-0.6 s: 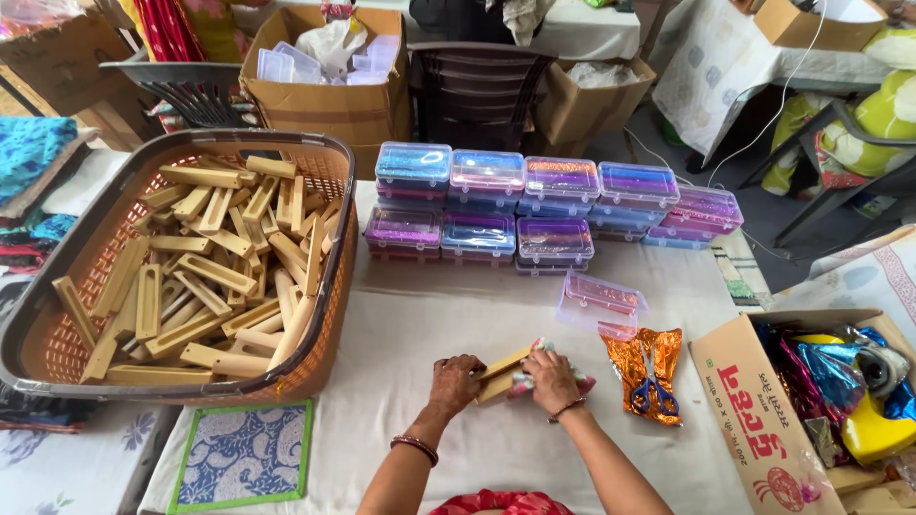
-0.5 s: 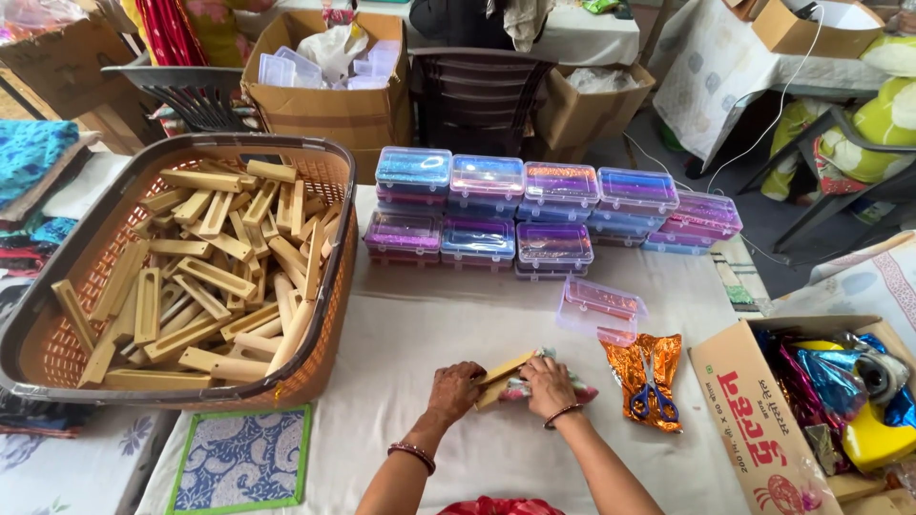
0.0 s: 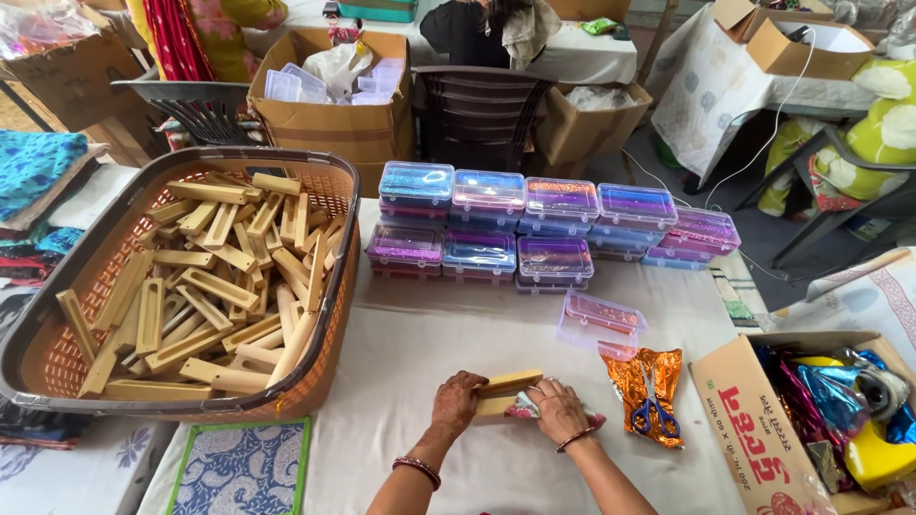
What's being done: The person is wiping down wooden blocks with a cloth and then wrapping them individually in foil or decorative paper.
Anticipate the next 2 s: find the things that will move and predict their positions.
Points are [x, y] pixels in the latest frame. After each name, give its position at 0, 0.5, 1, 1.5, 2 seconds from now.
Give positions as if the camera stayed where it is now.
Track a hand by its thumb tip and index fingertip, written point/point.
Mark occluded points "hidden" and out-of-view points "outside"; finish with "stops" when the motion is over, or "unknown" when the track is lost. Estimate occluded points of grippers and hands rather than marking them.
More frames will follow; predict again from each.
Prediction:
pair of wooden blocks: [502, 395] [507, 397] [509, 392] [500, 395] [481, 404]
small multicolored cloth: [544, 409] [528, 387] [548, 374] [532, 382] [507, 389]
left hand: [476, 392]/[485, 382] [493, 409]/[492, 379] [486, 413]/[482, 388] stops
right hand: [543, 413]/[529, 393] [537, 393]/[530, 379] [542, 380]/[543, 356] [527, 394]/[527, 369] [508, 398]/[513, 368]

